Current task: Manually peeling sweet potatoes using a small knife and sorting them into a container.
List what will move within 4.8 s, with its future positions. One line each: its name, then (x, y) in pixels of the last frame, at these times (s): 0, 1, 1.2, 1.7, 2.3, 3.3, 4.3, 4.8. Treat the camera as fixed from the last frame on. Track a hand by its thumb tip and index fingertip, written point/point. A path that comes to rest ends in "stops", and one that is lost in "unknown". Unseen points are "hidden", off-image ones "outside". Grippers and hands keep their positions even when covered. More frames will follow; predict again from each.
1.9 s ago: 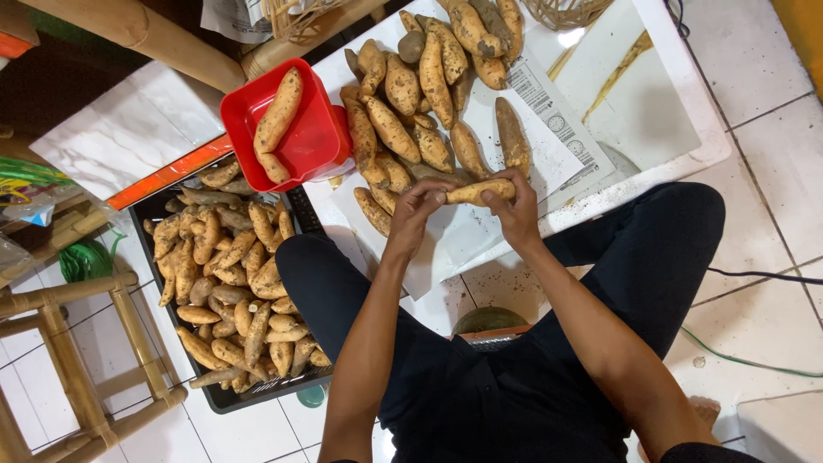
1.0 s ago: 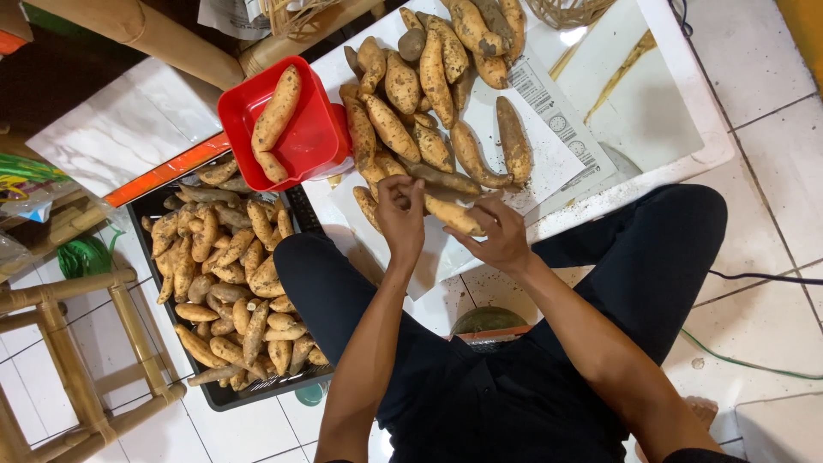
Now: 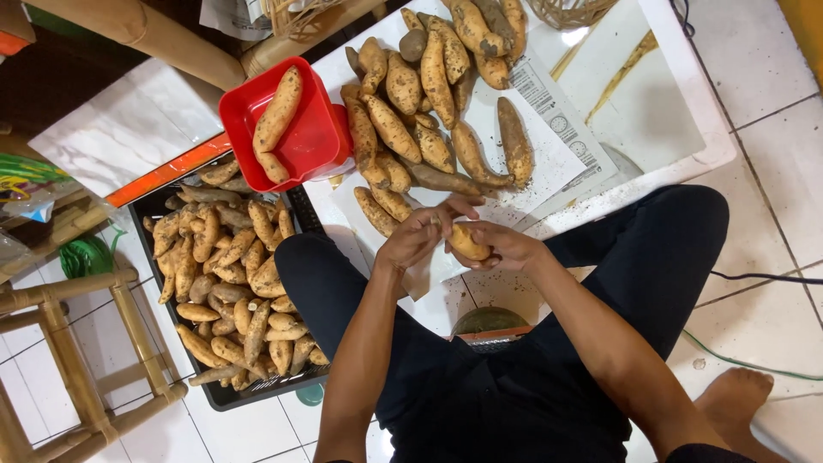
tapered yellow-orange sweet potato: (467, 240) (462, 204) (460, 205) (458, 227) (454, 218) (458, 198) (458, 221) (452, 205)
left hand: (436, 223)/(453, 236) (453, 193)/(456, 183) (436, 186)/(452, 179) (433, 195)/(439, 214) (443, 186)/(450, 183) (478, 201)/(469, 171) (464, 200)/(472, 206) (445, 184)/(447, 174)
right hand: (471, 231)/(442, 239) (455, 216)/(468, 187) (453, 218)/(469, 182) (463, 214)/(444, 232) (458, 211)/(437, 200) (458, 217)/(456, 223) (456, 231)/(451, 245) (451, 231)/(451, 236)

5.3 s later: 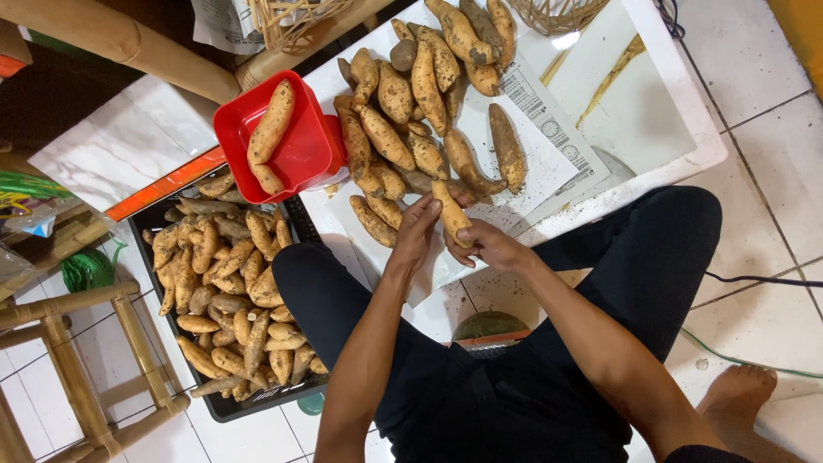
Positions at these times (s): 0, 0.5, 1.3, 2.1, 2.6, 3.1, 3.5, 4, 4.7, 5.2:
left hand: (442, 201)/(453, 188) (436, 191)/(461, 210) (424, 190)/(455, 203) (444, 195)/(464, 199) (424, 192)/(462, 219) (462, 219)/(467, 195) (450, 208)/(450, 183) (441, 197)/(472, 199) (470, 209)/(451, 173) (437, 198)/(447, 210)
right hand: (457, 235)/(450, 243) (436, 244)/(452, 247) (452, 225)/(444, 244) (447, 227)/(441, 250) (446, 227)/(441, 248) (467, 194)/(448, 223) (444, 235)/(439, 246) (463, 218)/(457, 240) (462, 212)/(453, 228) (459, 227)/(455, 257)

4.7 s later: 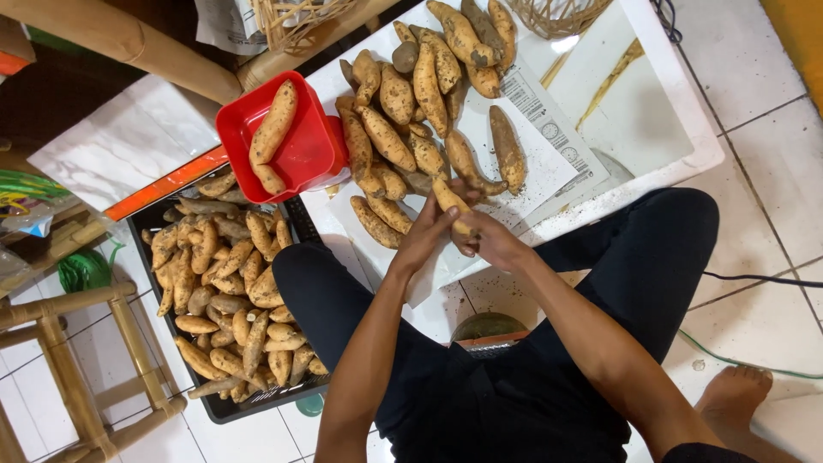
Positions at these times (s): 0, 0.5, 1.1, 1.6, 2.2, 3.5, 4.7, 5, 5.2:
tapered yellow-orange sweet potato: (454, 208) (449, 231) (450, 225) (454, 212) (446, 231) (439, 211) (457, 211) (467, 218) (462, 216)
left hand: (468, 208)/(449, 173) (435, 198)/(445, 210) (444, 200)/(463, 217) (458, 205)/(462, 174) (434, 197)/(460, 219) (445, 202)/(453, 195) (447, 207)/(456, 193) (461, 214)/(479, 205) (454, 209)/(472, 201)
right hand: (460, 212)/(451, 228) (457, 226)/(453, 257) (448, 250)/(445, 258) (467, 197)/(448, 228) (445, 244)/(444, 257) (438, 239)/(439, 218) (446, 223)/(453, 189) (472, 196)/(468, 197) (468, 192)/(461, 195)

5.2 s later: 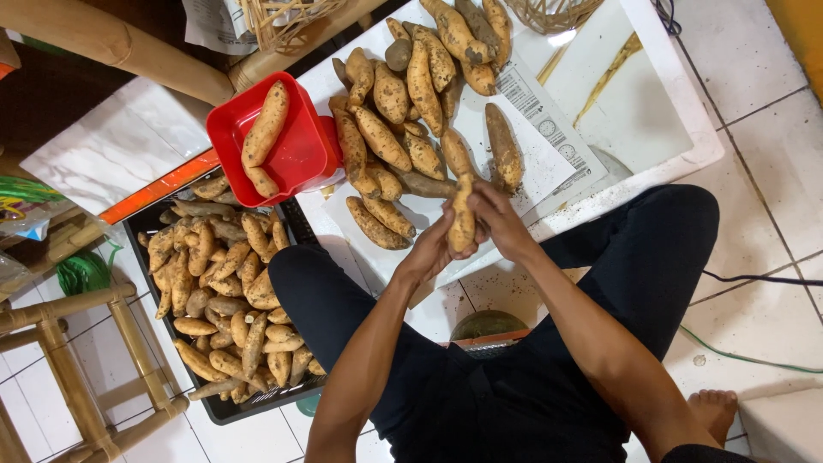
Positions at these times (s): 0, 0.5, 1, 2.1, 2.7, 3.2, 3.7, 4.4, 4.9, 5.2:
tapered yellow-orange sweet potato: (462, 216) (470, 211) (465, 200) (468, 201) (462, 205) (462, 205) (464, 198) (475, 197) (477, 190) (496, 175)
left hand: (453, 209)/(471, 201) (464, 214)/(482, 204) (475, 232)/(474, 196) (477, 221)/(473, 211) (446, 211)/(466, 218) (447, 204)/(473, 227) (466, 211)/(461, 192) (475, 229)/(479, 220) (468, 215)/(470, 238) (457, 207)/(461, 230)
right hand: (468, 192)/(460, 195) (472, 189)/(462, 190) (444, 227)/(448, 196) (472, 192)/(468, 193) (468, 193)/(463, 200) (468, 197)/(462, 198) (470, 193)/(465, 186) (483, 179)/(474, 185) (472, 199)/(467, 176) (501, 168)/(489, 155)

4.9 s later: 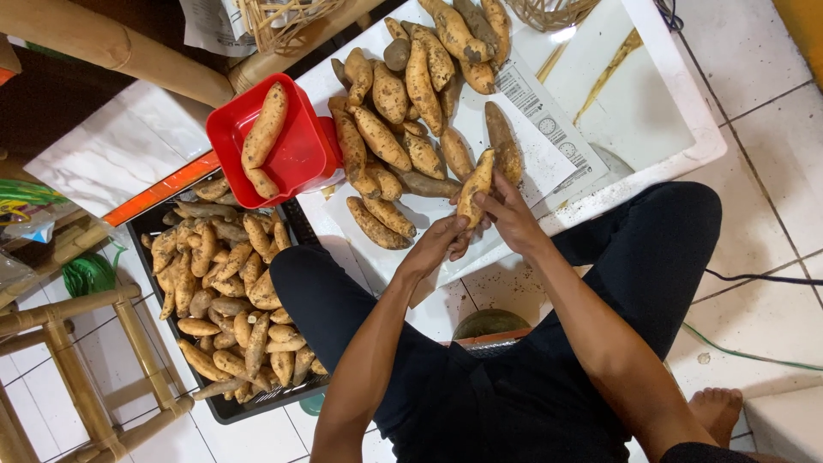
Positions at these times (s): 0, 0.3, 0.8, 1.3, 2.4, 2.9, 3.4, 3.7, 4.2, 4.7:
tapered yellow-orange sweet potato: (476, 189) (495, 173) (457, 185) (442, 200) (443, 197) (464, 206) (477, 191) (449, 198) (442, 218) (434, 206)
left hand: (468, 214)/(469, 237) (456, 206)/(460, 229) (439, 208)/(421, 181) (452, 201)/(445, 174) (461, 207)/(455, 187) (459, 206)/(464, 240) (421, 197)/(448, 215) (449, 205)/(440, 170) (411, 192)/(439, 183) (462, 216)/(447, 202)
right hand: (471, 198)/(466, 175) (500, 166)/(488, 153) (463, 205)/(454, 185) (455, 211)/(457, 232) (467, 199)/(460, 181) (468, 199)/(452, 181) (491, 185)/(486, 173) (468, 205)/(461, 188) (459, 215)/(446, 245) (443, 236)/(447, 239)

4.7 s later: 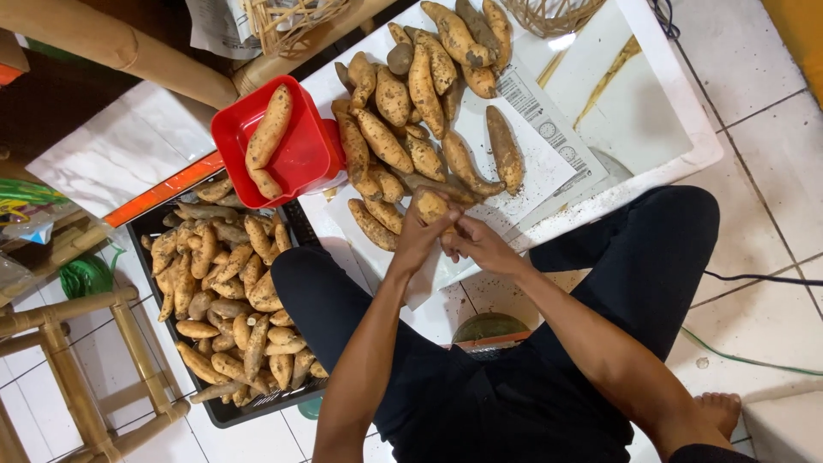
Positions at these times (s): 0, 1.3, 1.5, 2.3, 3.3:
tapered yellow-orange sweet potato: (433, 210) (442, 211) (442, 213) (446, 206) (452, 214)
left hand: (461, 219)/(447, 206) (442, 209)/(446, 190) (436, 210)/(451, 190) (461, 211)/(450, 176) (466, 226)/(463, 202)
right hand: (443, 239)/(447, 243) (439, 231)/(443, 236) (442, 236)/(446, 253) (448, 228)/(453, 246) (469, 204)/(457, 243)

